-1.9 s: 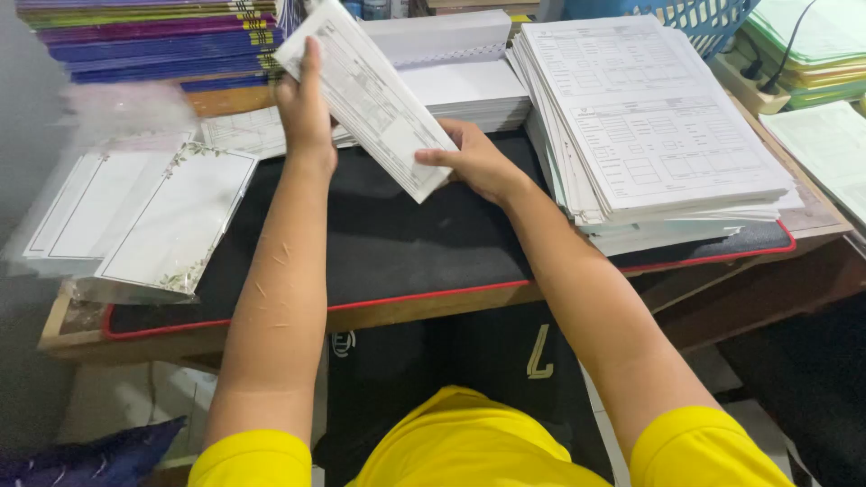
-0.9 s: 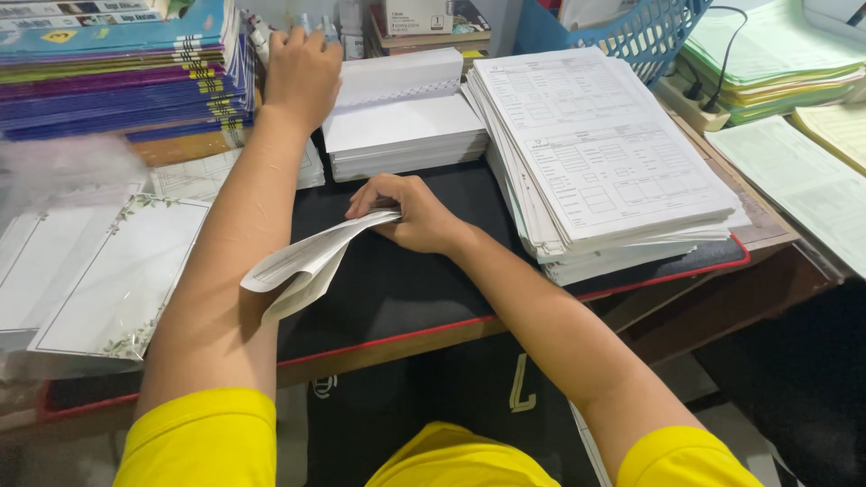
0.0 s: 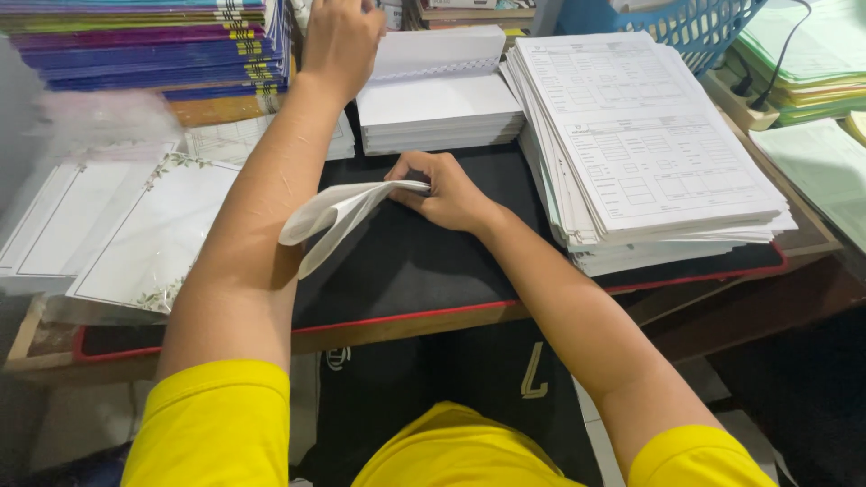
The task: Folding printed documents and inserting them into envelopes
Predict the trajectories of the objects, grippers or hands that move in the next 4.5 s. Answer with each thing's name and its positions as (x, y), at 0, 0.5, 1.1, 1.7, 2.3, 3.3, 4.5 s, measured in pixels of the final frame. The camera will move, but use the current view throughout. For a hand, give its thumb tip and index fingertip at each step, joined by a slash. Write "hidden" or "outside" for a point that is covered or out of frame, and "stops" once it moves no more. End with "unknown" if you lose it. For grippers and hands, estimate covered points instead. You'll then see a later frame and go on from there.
folded printed form: (346, 212) (378, 146) (511, 84) (479, 77) (415, 132) (400, 149) (445, 242)
white envelope: hidden hidden (388, 285) (387, 270) (403, 244) (391, 234) (390, 290)
left hand: (365, 28)/(374, 31) (310, 22)/(320, 2) (333, 314)/(344, 289) (336, 217)/(352, 224) (397, 226)/(395, 200) (378, 213)/(386, 196) (399, 259)/(419, 249)
right hand: (388, 192)/(393, 189) (416, 164)/(427, 157) (490, 126)/(509, 105) (464, 128)/(472, 102) (426, 186)/(436, 171) (457, 188)/(453, 173) (451, 245)/(480, 231)

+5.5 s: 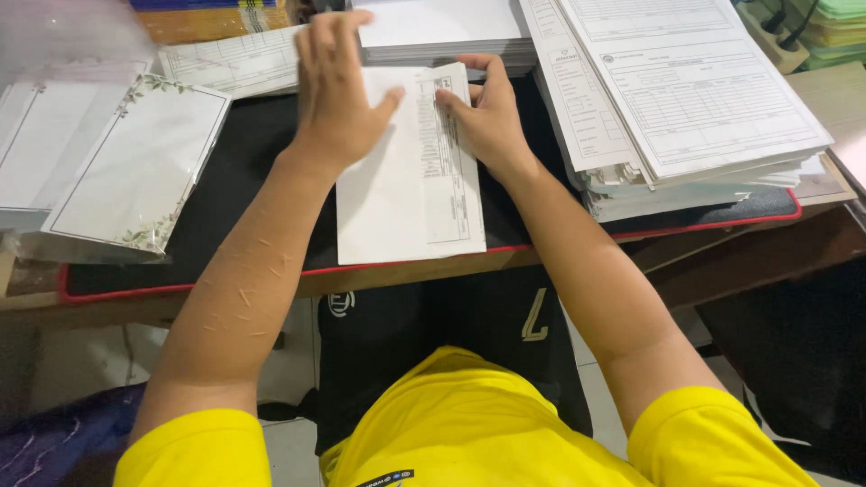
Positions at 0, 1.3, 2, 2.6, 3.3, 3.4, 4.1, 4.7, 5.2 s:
white envelope: (390, 169) (369, 87) (363, 46) (367, 65) (372, 90) (376, 105) outside outside (400, 8)
left hand: (402, 88)/(370, 23) (319, 20)/outside (339, 29)/outside (356, 34)/(339, 14) outside (330, 53)/(336, 24) (345, 8)/outside (417, 44)/outside (391, 36)/outside
right hand: (439, 93)/(457, 67) (409, 89)/(411, 61) (425, 65)/(453, 48) (450, 69)/(426, 37) (428, 59)/(427, 71) (422, 68)/(422, 69) outside outside (405, 26)/outside

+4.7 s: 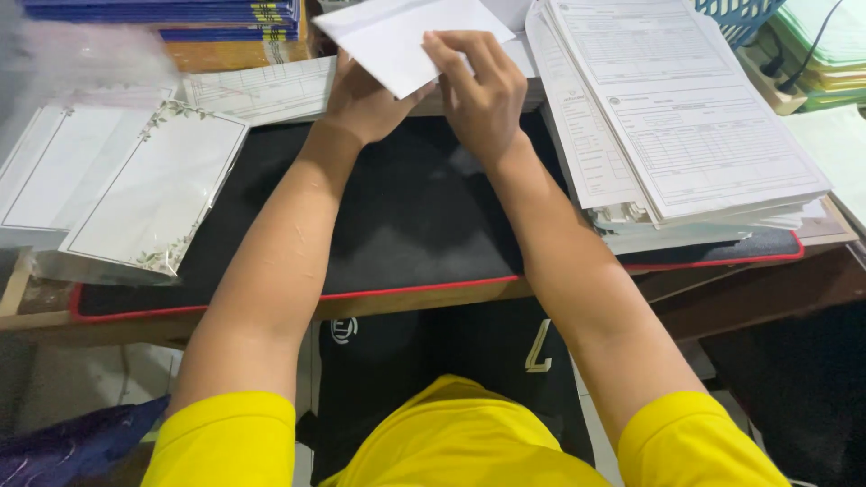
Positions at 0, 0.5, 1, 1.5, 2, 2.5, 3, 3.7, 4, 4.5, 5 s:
white envelope: (406, 35) (420, 45) (430, 54) (443, 51) (441, 47) (442, 46) (463, 48) stops
left hand: (433, 79)/(428, 26) (409, 71)/(385, 24) (394, 74)/(355, 13) (428, 96)/(385, 26) (425, 92)/(414, 30) (422, 70)/(411, 37) outside (410, 28)/outside (414, 28)/(422, 2) (412, 29)/(419, 7) (415, 27)/outside
right hand: (434, 41)/(429, 36) (423, 62)/(426, 37) (427, 77)/(447, 59) (451, 77)/(455, 66) (454, 72)/(471, 54) (460, 75)/(475, 49) (465, 71)/(471, 65) (463, 75)/(468, 69) stops

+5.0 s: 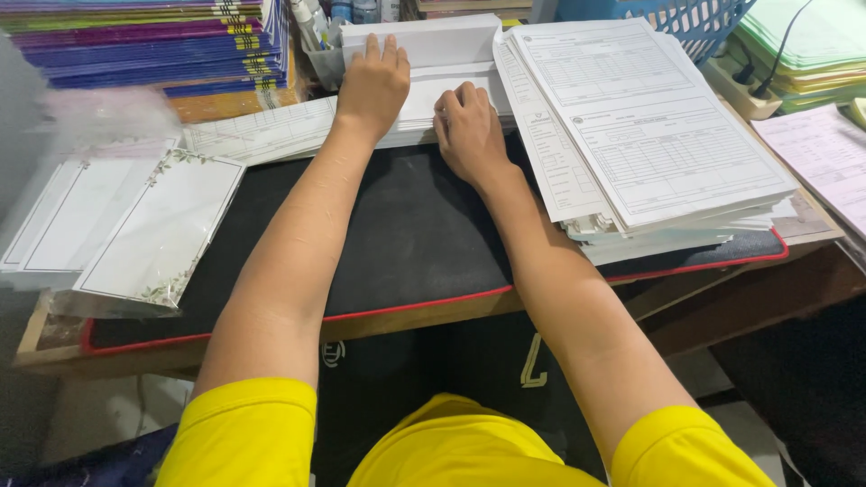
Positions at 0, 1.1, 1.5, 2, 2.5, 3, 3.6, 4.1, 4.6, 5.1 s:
white envelope: hidden hidden hidden (443, 45) (418, 248) (412, 296) (389, 278) (382, 239) (353, 222) (360, 224)
left hand: (391, 73)/(400, 48) (392, 61)/(394, 71) (400, 62)/(406, 45) (394, 31)/(403, 29) (374, 206)/(376, 207) (360, 285)/(371, 240) (391, 274)/(374, 221) (347, 182)/(360, 167) (342, 209)/(350, 163) (363, 184)/(355, 177)
right hand: (438, 115)/(442, 111) (442, 116)/(446, 112) (441, 116)/(447, 111) (446, 115)/(447, 112) (449, 97)/(449, 92) (411, 157)/(415, 158) (448, 253)/(450, 239) (547, 198)/(565, 151) (632, 190)/(661, 145) (691, 165)/(696, 173)

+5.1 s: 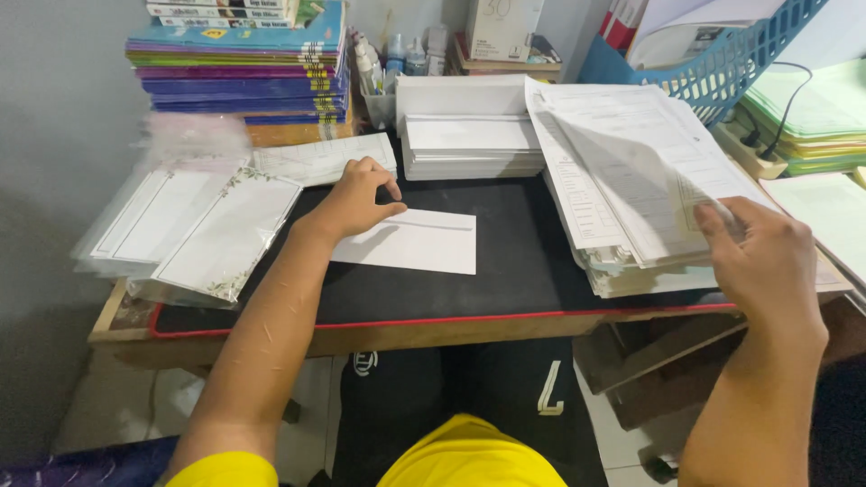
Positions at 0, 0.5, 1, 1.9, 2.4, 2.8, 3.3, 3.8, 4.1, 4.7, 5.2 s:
white envelope: (403, 241) (411, 234) (411, 234) (411, 234) (411, 234) (411, 234) (410, 234) (351, 227) stops
printed form sheet: (647, 160) (513, 215) (624, 114) (769, 159) (738, 175) (709, 191) (667, 213) (461, 306) (442, 317) (444, 296) (453, 279)
stained paper sheet: hidden hidden (405, 68) (633, 102) (648, 160) stops
left hand: (404, 209)/(396, 203) (491, 145)/(491, 130) (505, 160)/(480, 122) (603, 97)/(598, 97) (570, 129)/(562, 102) (628, 57)/(612, 74) (427, 260)/(411, 214) (371, 315)/(357, 318) (370, 369)/(337, 356) (378, 393)/(372, 394) (397, 324)/(400, 318)
right hand: (704, 210)/(709, 218) (445, 336)/(456, 309) (607, 249)/(704, 224) outside unknown

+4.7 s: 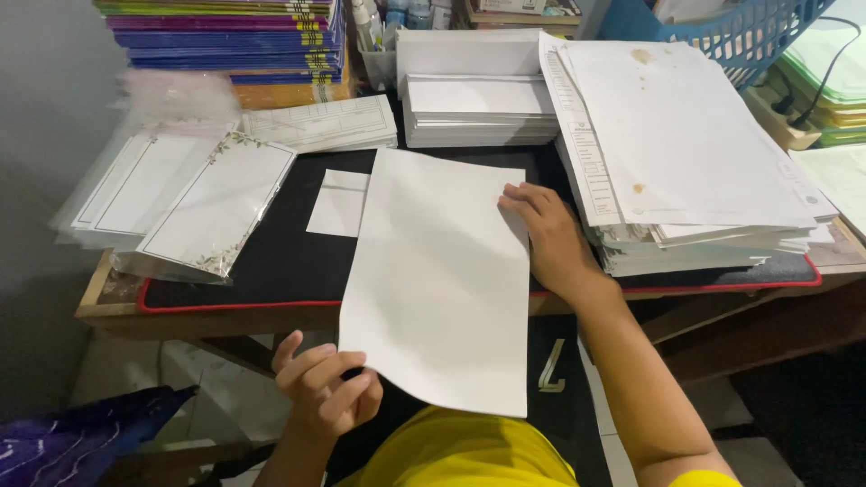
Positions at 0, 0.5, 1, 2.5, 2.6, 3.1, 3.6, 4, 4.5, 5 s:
printed form sheet: (440, 277) (450, 259) (444, 248) (441, 226) (442, 227) (442, 222) (444, 226) (447, 228) (441, 228) (439, 219)
left hand: (367, 382)/(361, 383) (389, 309)/(392, 302) (346, 261)/(350, 275) (452, 288)/(452, 263) (452, 290)/(452, 264) (453, 292)/(454, 264) (447, 305)/(413, 243) (431, 302)/(382, 240) (399, 304)/(336, 239) (473, 342)/(462, 247)
right hand: (511, 230)/(503, 200) (544, 205)/(535, 170) (506, 418)/(518, 358) (547, 269)/(526, 250) (549, 267)/(527, 250) (472, 310)/(477, 274) (490, 309)/(484, 278) (493, 310)/(486, 280) (495, 310)/(484, 282) (464, 306)/(448, 279)

